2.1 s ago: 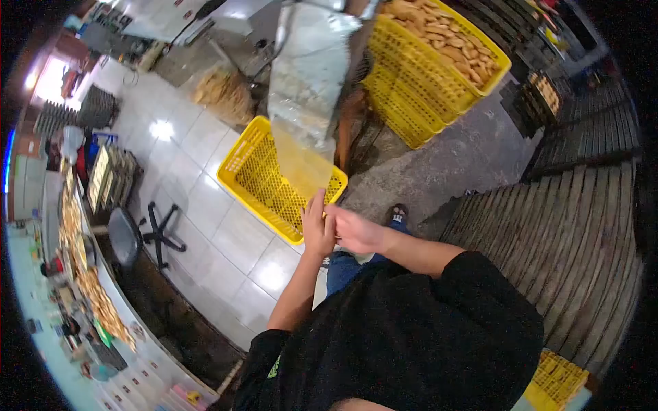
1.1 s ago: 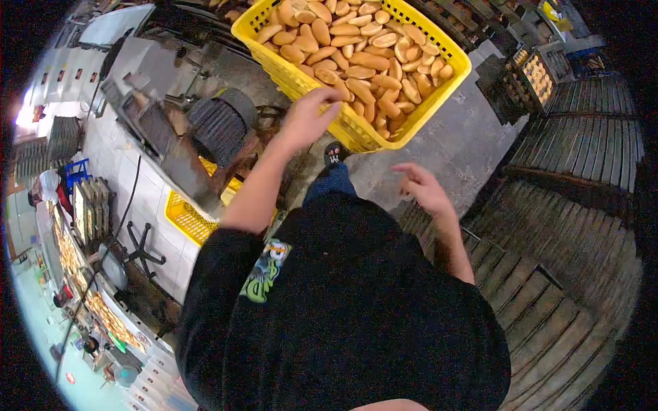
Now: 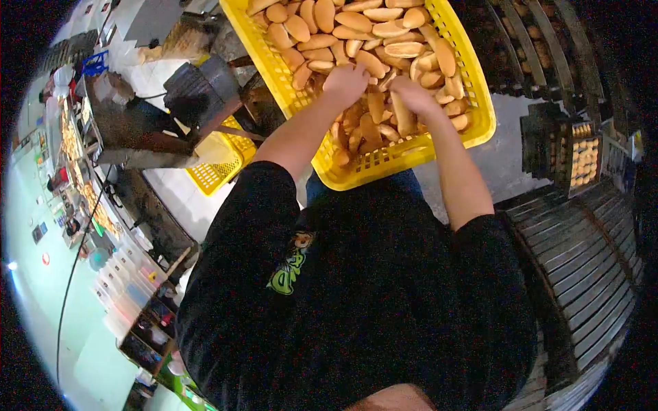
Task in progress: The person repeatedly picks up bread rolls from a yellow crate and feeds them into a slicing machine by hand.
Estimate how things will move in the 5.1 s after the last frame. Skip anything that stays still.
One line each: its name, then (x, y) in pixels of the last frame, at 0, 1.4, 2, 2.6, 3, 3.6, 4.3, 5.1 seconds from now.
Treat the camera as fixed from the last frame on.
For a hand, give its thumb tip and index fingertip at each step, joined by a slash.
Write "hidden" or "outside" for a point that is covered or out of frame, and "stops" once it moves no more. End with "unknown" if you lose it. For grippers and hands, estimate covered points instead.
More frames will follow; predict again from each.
handful of golden bread rolls: (355, 74) (101, 199) (75, 178) (90, 143) hidden hidden hidden hidden
handful of golden bread rolls: (403, 106) (72, 143) (98, 161) hidden hidden hidden hidden hidden
handful of golden bread rolls: hidden hidden hidden hidden hidden (346, 124) (373, 115) (97, 155)
handful of golden bread rolls: hidden hidden hidden hidden hidden (355, 91) (371, 65) (74, 135)
left hand: (358, 83)/(361, 75) (106, 205)/(95, 188) (71, 175)/(69, 165) (86, 147)/(89, 135) (117, 176)/(109, 173) (346, 113)/(343, 107) (371, 108)/(372, 113) (101, 158)/(92, 149)
right hand: (389, 83)/(388, 86) (69, 153)/(68, 133) (83, 151)/(82, 133) (368, 99)/(377, 99) (354, 147)/(356, 131) (359, 93)/(360, 84) (361, 74)/(381, 44) (55, 139)/(54, 127)

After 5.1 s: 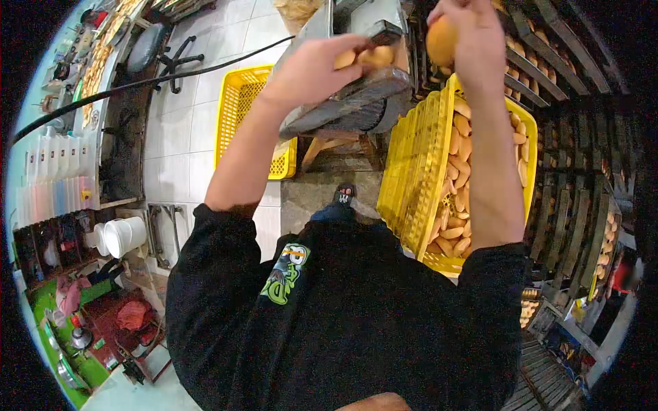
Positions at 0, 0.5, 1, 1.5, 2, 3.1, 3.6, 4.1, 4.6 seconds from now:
handful of golden bread rolls: hidden hidden hidden (468, 151) (466, 143) (322, 88) (323, 43) hidden hidden
handful of golden bread rolls: hidden hidden hidden hidden (474, 165) (485, 183) (441, 41) (419, 28) (416, 39)
left hand: (365, 68)/(362, 42) (367, 51)/(366, 26) (378, 88)/(375, 74) (462, 156)/(472, 149) (480, 145)/(477, 128) (352, 88)/(317, 56) (337, 54)/(334, 27) outside (337, 63)/(338, 44)
right hand: (442, 3)/outside (457, 107)/(455, 92) (496, 143)/(509, 139) (507, 192)/(501, 188) (478, 163)/(481, 158) (506, 184)/(506, 178) (479, 36)/(479, 28) (415, 30)/(427, 2) (424, 19)/(433, 14)

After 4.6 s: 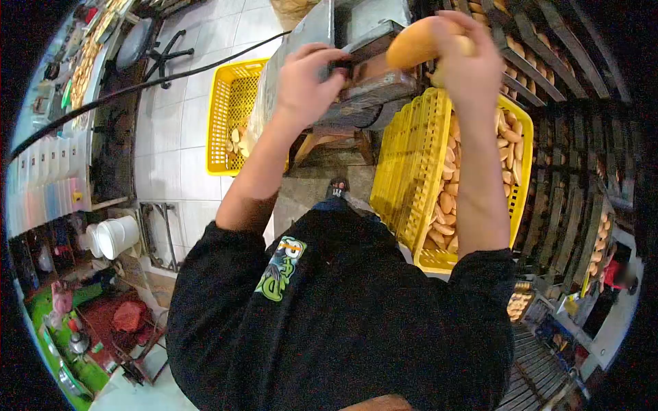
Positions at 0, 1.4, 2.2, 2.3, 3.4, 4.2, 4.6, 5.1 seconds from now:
handful of golden bread rolls: hidden hidden (453, 196) (465, 206) (319, 33) (349, 53) (320, 44) hidden
handful of golden bread rolls: hidden hidden (496, 220) (498, 226) (414, 41) (432, 39) (388, 58) hidden
left hand: (340, 64)/(342, 44) (467, 203)/(472, 190) (455, 203)/(458, 199) (466, 215)/(465, 205) (334, 42)/(334, 25) (355, 18)/(368, 17) (303, 14)/(319, 1) (344, 75)/(347, 64)
right hand: (437, 24)/(445, 18) (461, 221)/(463, 217) (502, 218)/(501, 214) (510, 224)/(508, 219) outside/(426, 1) (454, 20)/(455, 19) (400, 40)/(403, 31) (494, 158)/(492, 155)

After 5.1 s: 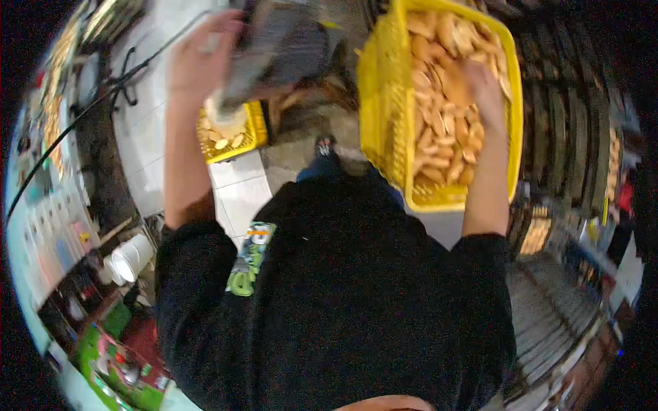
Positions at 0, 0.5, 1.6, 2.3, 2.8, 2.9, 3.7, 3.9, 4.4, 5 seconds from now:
handful of golden bread rolls: hidden hidden (427, 148) (448, 143) (465, 143) (467, 148) (159, 30) outside outside outside
handful of golden bread rolls: hidden hidden hidden (480, 150) (492, 156) (489, 163) outside outside hidden hidden
left hand: (232, 30)/(235, 18) (451, 128)/(446, 117) (436, 159)/(424, 150) (454, 139)/(452, 131) (472, 155)/(457, 131) (470, 162)/(456, 134) (190, 44)/(161, 14) (210, 6)/outside (209, 8)/outside unknown
right hand: (467, 69)/(465, 66) (433, 146)/(428, 136) (455, 104)/(455, 93) (487, 147)/(479, 135) (504, 141)/(500, 133) (502, 146)/(499, 140) outside outside outside outside

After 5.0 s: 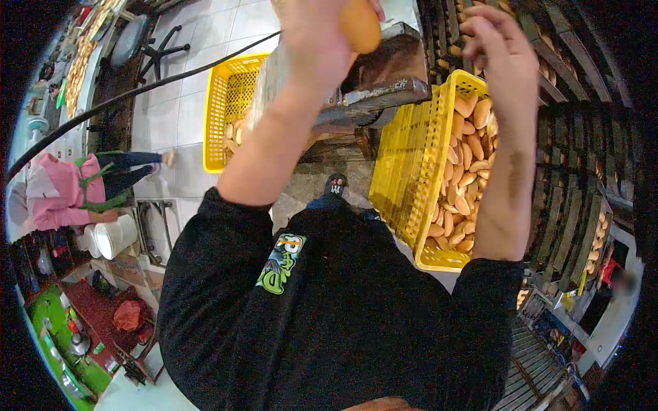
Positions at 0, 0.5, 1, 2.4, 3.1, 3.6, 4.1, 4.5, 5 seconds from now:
handful of golden bread rolls: (360, 25) (368, 50) (355, 44) hidden hidden hidden hidden hidden hidden
handful of golden bread rolls: hidden hidden hidden hidden hidden (461, 181) (445, 191) (452, 190) (446, 231)
handful of golden bread rolls: hidden hidden hidden hidden (470, 190) (478, 171) (492, 201) (493, 244) (502, 245)
left hand: outside (346, 8)/(367, 12) (334, 24)/(339, 18) (397, 134)/(388, 102) (442, 189)/(445, 177) (464, 179)/(454, 170) (447, 202)/(442, 183) (451, 198)/(446, 183) (458, 230)/(453, 219)
right hand: (477, 20)/(468, 8) outside outside (497, 163)/(496, 156) (468, 193)/(468, 188) (480, 173)/(482, 164) (496, 202)/(497, 195) (504, 237)/(500, 233) (512, 246)/(510, 239)

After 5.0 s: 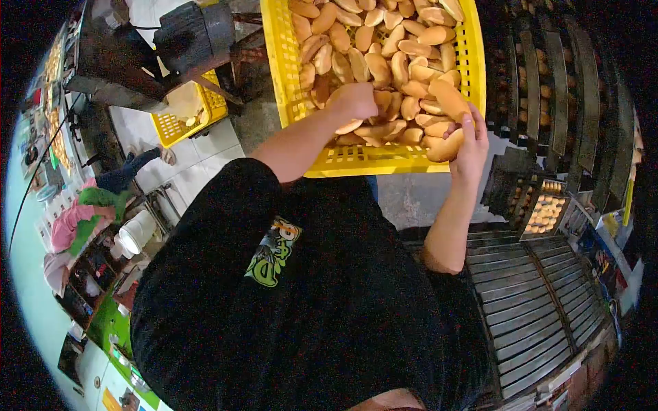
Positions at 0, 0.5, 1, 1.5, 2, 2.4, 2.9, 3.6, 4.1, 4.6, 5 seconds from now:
handful of golden bread rolls: (355, 118) (172, 90) (61, 81) (63, 80) hidden hidden hidden hidden hidden hidden hidden
handful of golden bread rolls: (448, 118) outside (61, 55) hidden hidden hidden hidden hidden hidden hidden hidden
handful of golden bread rolls: hidden hidden hidden hidden hidden hidden (409, 119) (352, 108) (360, 140) (370, 146) (426, 165)
left hand: (373, 111)/(364, 98) (166, 106)/(184, 73) (65, 88)/(57, 75) (64, 88)/(62, 77) (159, 97)/(152, 84) (351, 115)/(344, 113) (339, 135)/(332, 127) (320, 94)/(319, 91) (320, 98)/(325, 90) (343, 101)/(357, 102) (350, 115)/(361, 104)
right hand: (466, 115)/(466, 105) outside unknown

